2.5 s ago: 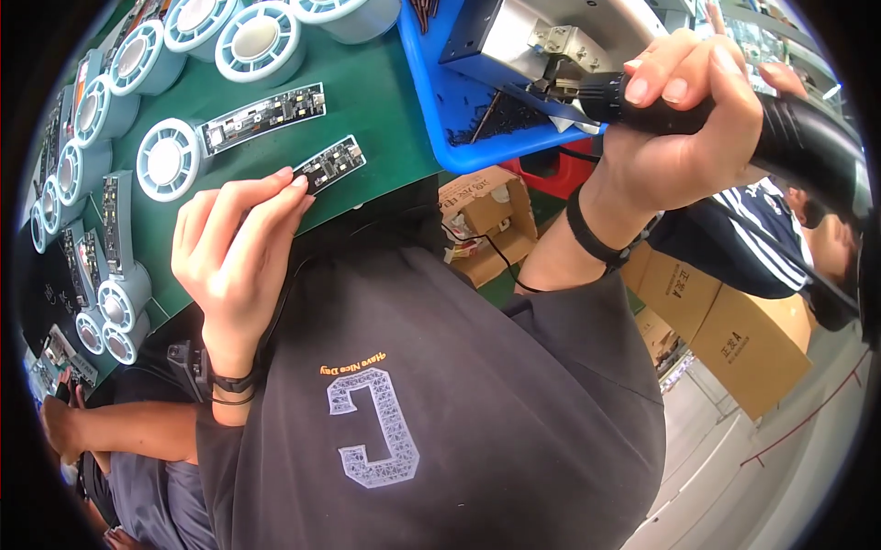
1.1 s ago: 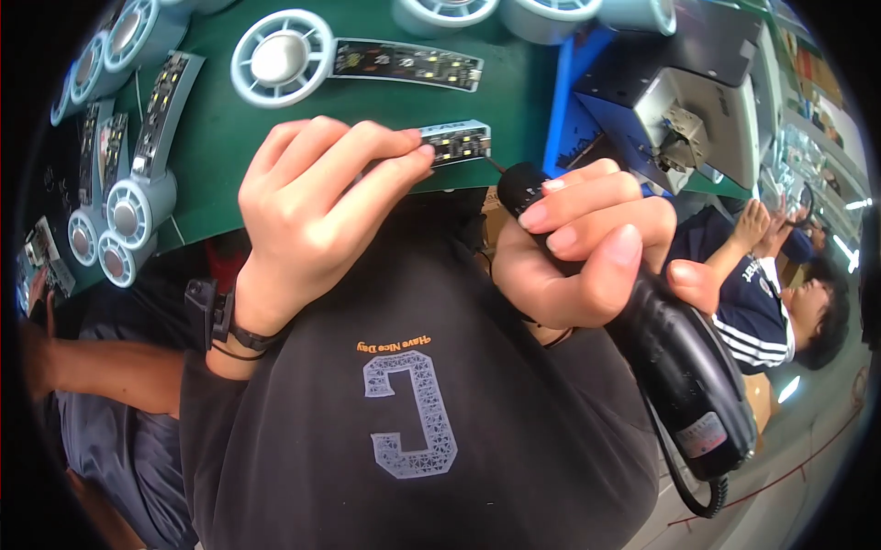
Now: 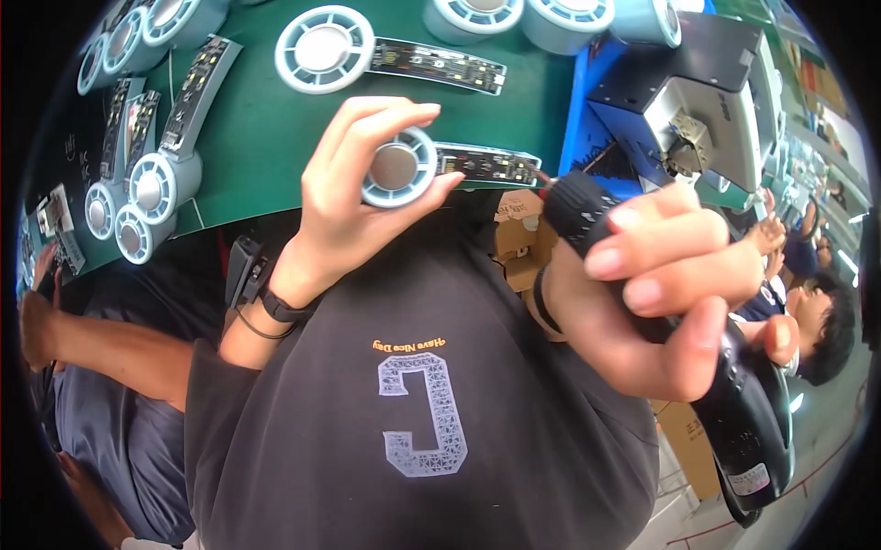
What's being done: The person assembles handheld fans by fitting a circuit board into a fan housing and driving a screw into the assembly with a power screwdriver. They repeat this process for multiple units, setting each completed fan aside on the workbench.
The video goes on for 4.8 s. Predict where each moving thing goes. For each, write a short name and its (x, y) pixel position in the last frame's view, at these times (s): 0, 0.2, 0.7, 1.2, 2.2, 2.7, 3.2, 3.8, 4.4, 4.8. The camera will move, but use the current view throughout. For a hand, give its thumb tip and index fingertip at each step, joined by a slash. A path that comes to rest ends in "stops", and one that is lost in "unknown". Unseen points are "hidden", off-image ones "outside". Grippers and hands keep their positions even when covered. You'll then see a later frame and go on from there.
black power screwdriver: (688, 351) (644, 325) (625, 323) (681, 268) (691, 370) (615, 354) (578, 391) (686, 376) (692, 242) (682, 222)
light blue handheld fan: (438, 165) (439, 168) (441, 170) (446, 165) (455, 165) (452, 169) (463, 169) (342, 174) hidden hidden
light blue handheld fan: (379, 55) (379, 55) (379, 55) (379, 55) (379, 55) (379, 55) (379, 55) (415, 58) hidden hidden
left hand: (446, 166)/(438, 107) (457, 174)/(447, 115) (461, 179)/(455, 128) (457, 181)/(452, 123) (456, 175)/(461, 118) (458, 179)/(463, 127) (444, 180)/(466, 152) (413, 119)/(425, 88) unknown
right hand: (727, 317)/(798, 302) (630, 290)/(761, 262) (583, 243)/(705, 235) (641, 171)/(724, 143) (710, 348)/(775, 335) (579, 301)/(692, 302) (509, 272)/(614, 315) (701, 351)/(740, 341) (662, 209)/(698, 173) (666, 264)/(683, 136)

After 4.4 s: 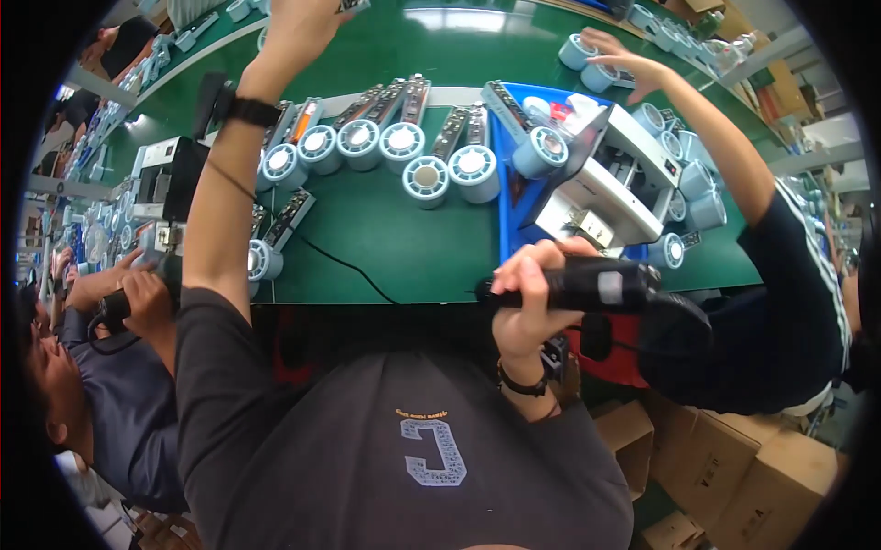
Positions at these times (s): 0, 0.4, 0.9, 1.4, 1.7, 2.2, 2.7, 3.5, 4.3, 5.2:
black power screwdriver: (578, 286) (551, 270) (530, 273) (548, 271) (659, 351) (676, 281) (671, 268) (566, 306) (536, 292) (524, 300)
light blue handheld fan: (337, 7) (333, 48) (363, 67) (363, 67) hidden hidden hidden hidden hidden hidden
light blue handheld fan: (351, 4) (340, 26) (376, 39) (376, 39) hidden hidden hidden hidden hidden hidden
light blue handheld fan: (529, 135) (529, 135) (537, 133) (536, 125) (446, 119) (374, 253) (417, 264) (415, 264) (416, 269) (408, 269)
left hand: (349, 14)/outside (413, 41)/(415, 17) (545, 167)/(537, 126) (552, 161)/(552, 124) (460, 145)/(451, 87) (353, 276)/(367, 258) (413, 286)/(427, 257) (426, 283)/(422, 266) (416, 289)/(429, 263) (422, 292)/(432, 263)
right hand: (535, 267)/(566, 237) (520, 289)/(552, 219) (501, 304)/(517, 219) (521, 303)/(523, 215) (683, 427)/(704, 295) (713, 372)/(708, 227) (729, 328)/(705, 198) (618, 380)/(611, 229) (561, 375)/(567, 225) (548, 396)/(547, 224)

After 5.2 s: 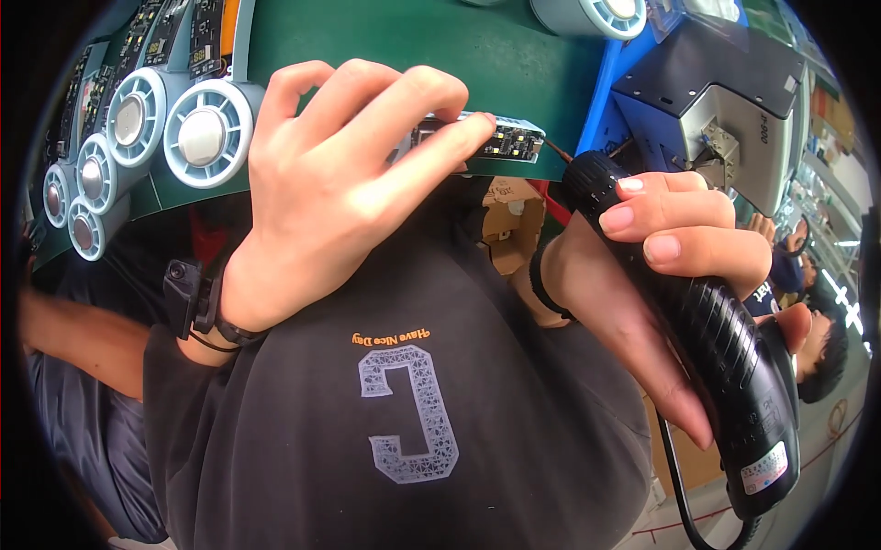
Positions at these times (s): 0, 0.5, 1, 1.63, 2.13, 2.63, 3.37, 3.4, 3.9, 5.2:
black power screwdriver: (695, 309) (698, 314) (720, 301) (736, 281) (783, 292) (773, 333) (703, 335) (701, 332) (689, 321) (766, 333)
light blue handheld fan: (447, 137) (468, 148) (460, 145) (462, 139) (438, 127) (452, 129) (470, 129) (468, 130) (472, 132) (422, 128)
left hand: (440, 159)/(478, 114) (447, 156)/(489, 124) (446, 158)/(480, 118) (441, 161)/(480, 108) (402, 142)/(462, 108) (418, 143)/(465, 112) (431, 144)/(467, 114) (430, 144)/(467, 114) (434, 139)/(473, 114) (430, 141)/(420, 92)
right hand: (687, 471)/(828, 340) (703, 480)/(845, 294) (726, 466)/(825, 210) (749, 439)/(821, 281) (778, 402)/(843, 294) (750, 438)/(826, 334) (726, 443)/(817, 321) (723, 441)/(812, 318) (694, 443)/(798, 313) (747, 439)/(823, 349)

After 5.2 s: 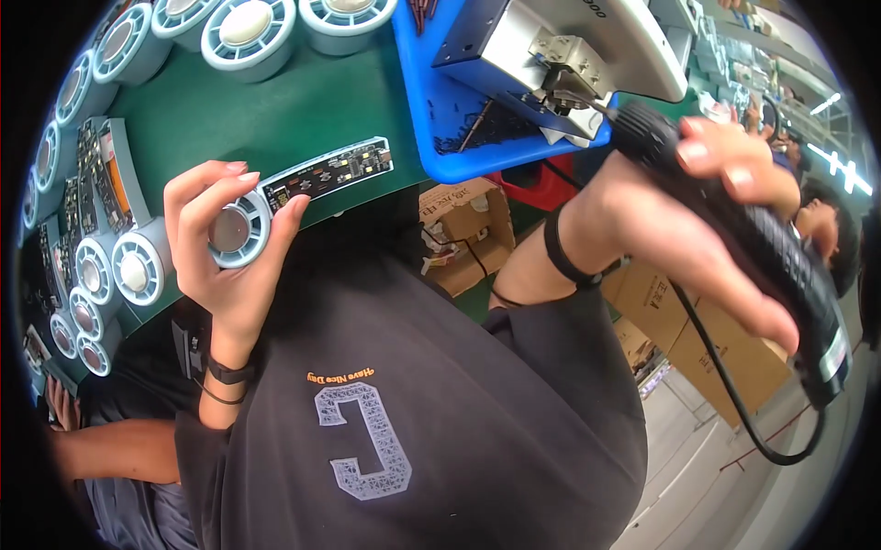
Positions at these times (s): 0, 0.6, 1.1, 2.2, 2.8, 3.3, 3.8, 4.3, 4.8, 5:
black power screwdriver: (743, 227) (734, 155) (540, 316) (300, 309) (695, 261) (749, 162) (509, 355) (436, 343) (390, 350) (445, 350)
left hand: (298, 199)/(248, 174) (305, 196)/(261, 162) (321, 193)/(273, 151) (316, 190)/(275, 148) (316, 196)/(269, 160) (312, 193)/(263, 157) (314, 191)/(275, 151) (312, 189)/(277, 153) (314, 194)/(276, 160) (299, 202)/(278, 168)
right hand: (769, 371)/(828, 213) (797, 316)/(796, 113) (632, 540)/(825, 291) outside/(170, 116) (735, 403)/(812, 229) (787, 311)/(796, 111) (573, 536)/(735, 423) (537, 525)/(663, 287) (501, 488)/(323, 301) (523, 466)/(462, 281)

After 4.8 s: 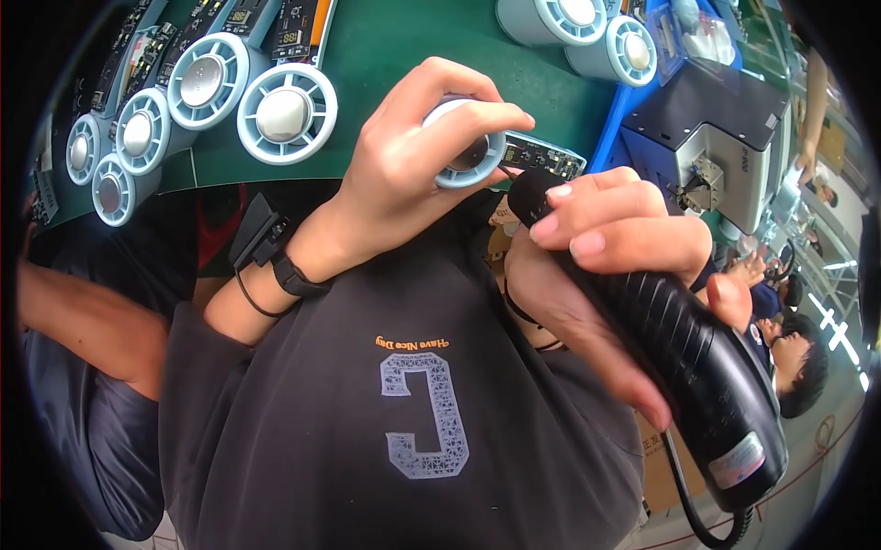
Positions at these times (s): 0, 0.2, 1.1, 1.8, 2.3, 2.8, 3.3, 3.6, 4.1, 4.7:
black power screwdriver: (654, 323) (679, 331) (756, 313) (758, 309) (716, 325) (716, 289) (712, 289) (714, 288) (766, 301) (700, 342)
light blue handheld fan: (502, 148) (503, 149) (474, 55) stops
light blue handheld fan: (619, 45) (619, 45) (626, 53) (532, 211) (495, 154) (513, 161) (509, 159) (512, 159) (483, 153) (496, 157)
left hand: (501, 167)/(520, 124) (490, 165)/(519, 132) (621, 65)/(665, 47) (473, 233)/(521, 245) (468, 181)/(505, 154) (483, 176)/(513, 148) (478, 176)/(508, 147) (480, 177)/(514, 146) (454, 161)/(499, 135) (466, 167)/(504, 139)
right hand: (644, 441)/(755, 288) (643, 433)/(763, 298) (746, 388)/(794, 297) (759, 392)/(811, 287) (715, 437)/(798, 317) (726, 399)/(792, 260) (704, 397)/(781, 249) (711, 397)/(781, 253) (766, 388)/(808, 288) (684, 452)/(780, 326)

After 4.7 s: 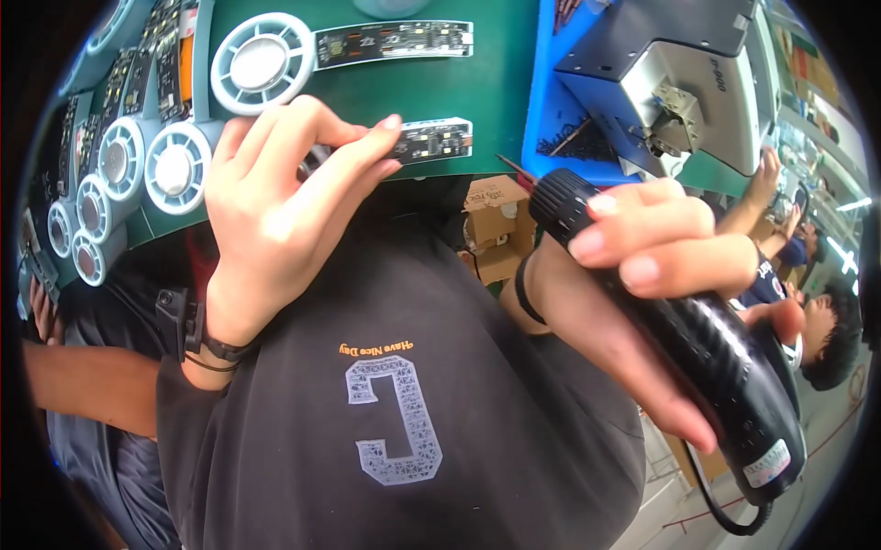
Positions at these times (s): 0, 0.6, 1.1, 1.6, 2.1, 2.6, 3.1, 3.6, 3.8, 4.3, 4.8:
black power screwdriver: (681, 330) (644, 308) (631, 317) (771, 302) (768, 198) (635, 344) (580, 314) (568, 304) (605, 300) (611, 289) (785, 291)
light blue handheld fan: (388, 144) (391, 150) (400, 147) (423, 150) (385, 146) (403, 155) (404, 158) (403, 158) (404, 158) (407, 158) (391, 152)
left hand: (372, 162)/(391, 122) (371, 168)/(397, 126) (378, 170)/(403, 126) (401, 169)/(437, 129) (384, 162)/(394, 118) (411, 164)/(394, 108) (407, 166)/(390, 107) (413, 163)/(402, 115) (413, 160)/(402, 117) (410, 173)/(396, 113) (400, 164)/(396, 119)
right hand: (671, 470)/(797, 305) (659, 448)/(773, 268) (620, 453)/(745, 274) (765, 396)/(815, 269) (784, 370)/(824, 215) (702, 483)/(754, 277) (571, 544)/(825, 218) (564, 549)/(795, 182) (625, 520)/(824, 238) (657, 478)/(759, 183) (776, 403)/(835, 279)

